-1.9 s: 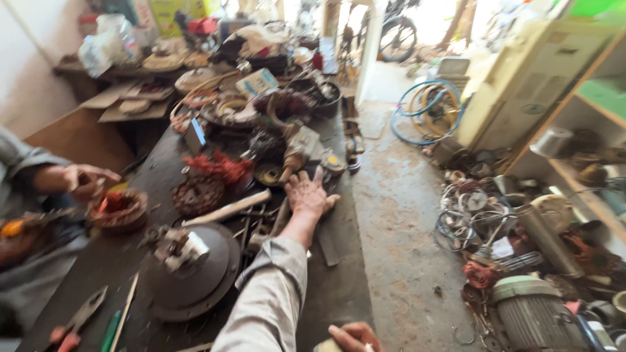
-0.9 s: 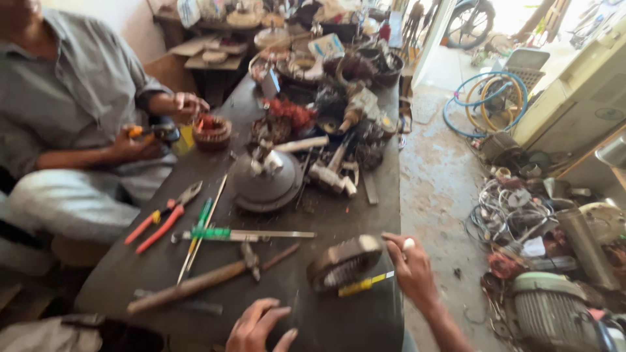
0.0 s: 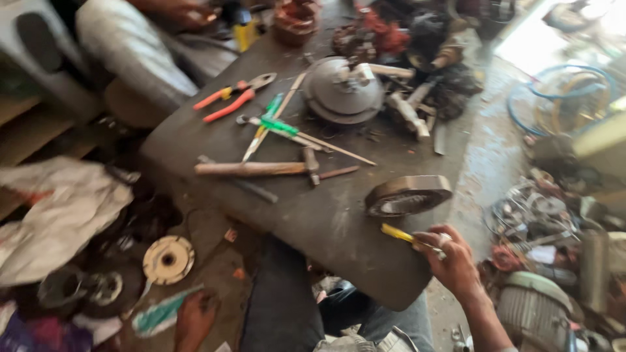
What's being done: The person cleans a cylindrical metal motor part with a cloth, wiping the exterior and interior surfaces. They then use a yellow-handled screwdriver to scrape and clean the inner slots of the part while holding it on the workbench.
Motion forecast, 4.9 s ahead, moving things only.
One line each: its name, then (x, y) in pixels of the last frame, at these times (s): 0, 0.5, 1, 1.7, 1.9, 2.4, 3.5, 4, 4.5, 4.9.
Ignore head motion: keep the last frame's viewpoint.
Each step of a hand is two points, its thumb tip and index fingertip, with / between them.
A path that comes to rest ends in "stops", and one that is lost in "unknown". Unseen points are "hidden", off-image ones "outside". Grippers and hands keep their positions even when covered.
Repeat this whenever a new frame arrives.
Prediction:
dirty brown cloth: hidden (76, 177) (76, 177) (76, 177) (76, 177) (88, 234) (112, 192) (88, 175) (126, 186) (221, 208)
yellow-handled screwdriver: (408, 238) (425, 139) (382, 140) stops
left hand: (221, 299)/(213, 294) outside (195, 337)/(188, 335) (165, 246)/(150, 240) (149, 215)/(131, 208) (142, 240)/(102, 233) (202, 276)/(188, 274) (148, 255)/(131, 248) (195, 245)/(188, 241) (241, 278)/(245, 271)
right hand: (420, 245)/(418, 234) (431, 233)/(433, 216) (259, 243)/(246, 208) (272, 214)/(263, 169) (285, 221)/(271, 178) (300, 229)/(279, 187) (222, 180)/(195, 148) unknown

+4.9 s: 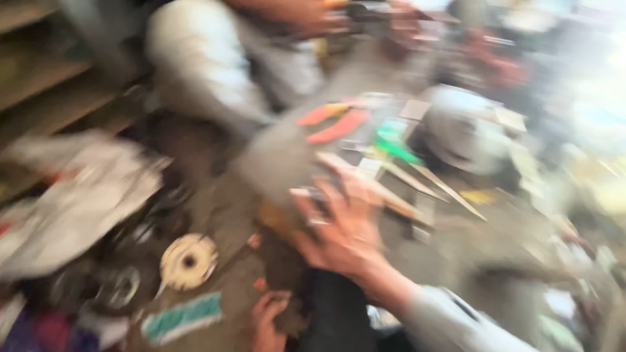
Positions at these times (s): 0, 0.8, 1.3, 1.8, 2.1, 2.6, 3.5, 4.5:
slotted metal stator ring: (518, 291) (518, 291) (518, 291) (518, 291) (518, 291) (485, 226) (342, 268) (543, 332)
dirty brown cloth: (309, 275) outside outside hidden hidden outside outside outside
short rusty chisel: (466, 228) (466, 228) (466, 228) (492, 198) (553, 284) stops
left hand: (280, 306)/(286, 296) (422, 271)/(444, 252) (512, 330)/(523, 303) (513, 216)/(494, 208) outside outside outside/(447, 327) outside
right hand: (299, 239)/(300, 194) outside outside outside outside/(464, 350) (495, 317)/(507, 298) outside outside

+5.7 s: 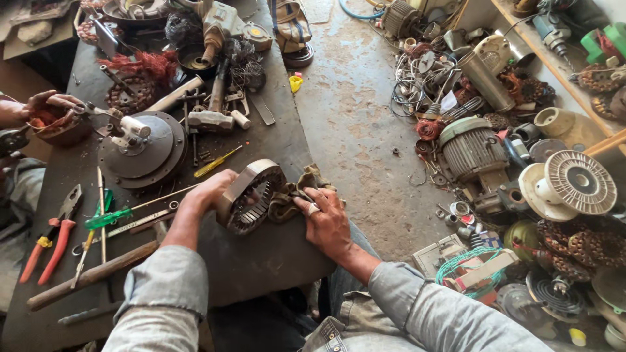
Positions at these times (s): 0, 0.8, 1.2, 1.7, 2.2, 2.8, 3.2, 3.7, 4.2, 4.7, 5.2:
slotted metal stator ring: (251, 197) (250, 193) (250, 198) (238, 196) (248, 197) (230, 201) (237, 198) (229, 200) (225, 198) (219, 195) (222, 202)
dirty brown cloth: (298, 193) (299, 184) (237, 161) (224, 168) (281, 206) (253, 146) (245, 140) (213, 138) (273, 171) (260, 190) (256, 178)
left hand: (246, 203)/(247, 195) (235, 141)/(247, 141) (213, 156)/(225, 154) (178, 169)/(221, 143) (251, 152)/(248, 169) (201, 170)/(220, 170) (213, 164)/(225, 173) (200, 172)/(205, 169) (184, 166)/(199, 172) (174, 165)/(192, 182) (174, 175)/(192, 188)
right hand: (306, 213)/(295, 199) (311, 184)/(304, 172) (252, 159)/(244, 150) (251, 215)/(232, 201) (298, 208)/(282, 205) (263, 177)/(260, 166) (261, 175)/(254, 162) (244, 177)/(236, 163) (248, 180)/(250, 158) (268, 200)/(252, 190) (263, 189)/(250, 180)

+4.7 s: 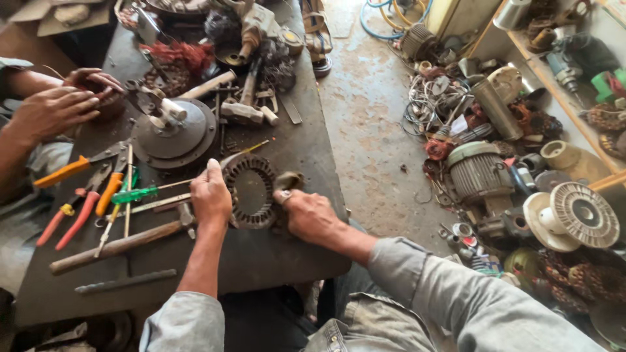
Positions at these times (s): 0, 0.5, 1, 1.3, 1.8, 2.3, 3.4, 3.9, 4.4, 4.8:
dirty brown cloth: (286, 191) (284, 179) (284, 214) (286, 190) (259, 222) (277, 220) (262, 218) (286, 201) (281, 198) (310, 187)
left hand: (212, 157)/(224, 176) (211, 167)/(223, 182) (204, 167)/(217, 182) (207, 165)/(221, 182) (217, 166)/(233, 166) (224, 166)/(234, 169) (230, 159)/(239, 167) (235, 159)/(245, 166) (231, 158)/(243, 161) (240, 151)/(249, 160)
right hand: (292, 202)/(278, 191) (290, 190)/(278, 180) (301, 217)/(287, 211) (288, 211)/(277, 195) (281, 254)/(259, 240) (289, 237)/(278, 228) (270, 241)/(267, 237) (291, 241)/(270, 243) (293, 206)/(284, 193) (289, 203)/(277, 192)

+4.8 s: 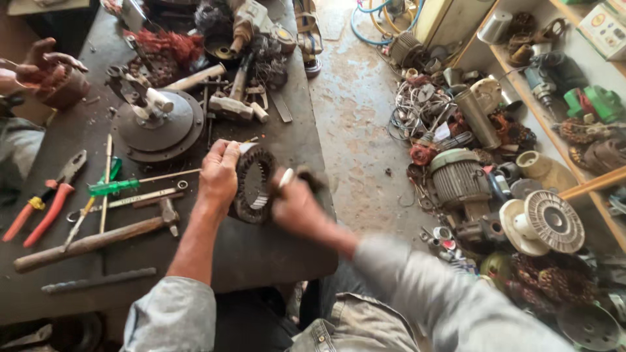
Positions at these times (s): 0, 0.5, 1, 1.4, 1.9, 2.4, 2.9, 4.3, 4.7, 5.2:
slotted metal stator ring: (252, 183) (262, 179) (270, 171) (277, 173) (280, 176) (283, 179) (284, 174) (197, 178) (151, 214) (262, 200)
dirty brown cloth: (305, 183) (285, 183) (269, 203) (268, 203) (271, 203) (282, 204) (280, 205) (497, 89) (325, 87) (391, 174)
left hand: (236, 143)/(245, 153) (247, 141)/(254, 150) (263, 143)/(265, 149) (274, 146)/(274, 149) (278, 147)/(275, 148) (278, 149)/(276, 151) (282, 144)/(279, 146) (192, 127)/(182, 136) (130, 164)/(124, 171) (244, 171)/(241, 165)
right hand: (283, 198)/(272, 186) (290, 195)/(294, 171) (275, 218)/(264, 201) (284, 208)/(273, 187) (287, 213)/(268, 200) (301, 214)/(291, 206) (299, 206)/(286, 188) (342, 89)/(336, 78) (342, 96)/(331, 91) (381, 165)/(378, 164)

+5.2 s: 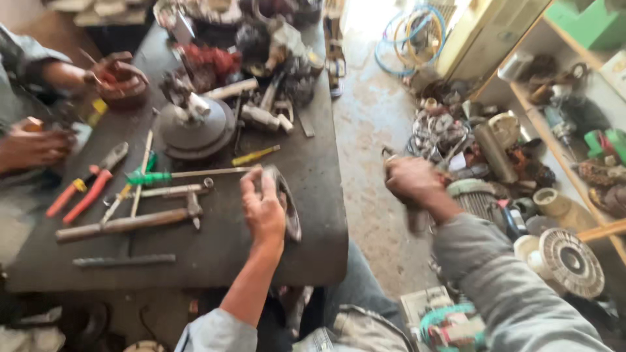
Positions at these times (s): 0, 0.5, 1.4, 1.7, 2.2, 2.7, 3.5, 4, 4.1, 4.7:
slotted metal stator ring: (282, 203) (294, 200) (289, 205) (285, 203) (282, 203) (258, 201) (260, 199) (267, 199) stops
dirty brown cloth: (406, 191) (429, 226) (334, 203) (304, 168) (311, 195) (276, 202) (298, 186) (305, 177) (303, 172) (297, 156)
left hand: (267, 174)/(264, 169) (296, 173)/(295, 167) (271, 176)/(271, 191) (273, 154)/(286, 176) (278, 167)/(292, 176) (228, 173)/(241, 188) (226, 171)/(241, 184) (240, 167)/(255, 176) (246, 167)/(254, 175) (250, 162)/(257, 168)
right hand: (396, 181)/(393, 180) (445, 231)/(439, 215) (338, 212)/(331, 209) (307, 175)/(310, 161) (300, 194)/(303, 190) (282, 232)/(277, 222) (310, 212)/(302, 208) (308, 199)/(296, 190) (307, 181)/(306, 170) (308, 182)/(285, 164)

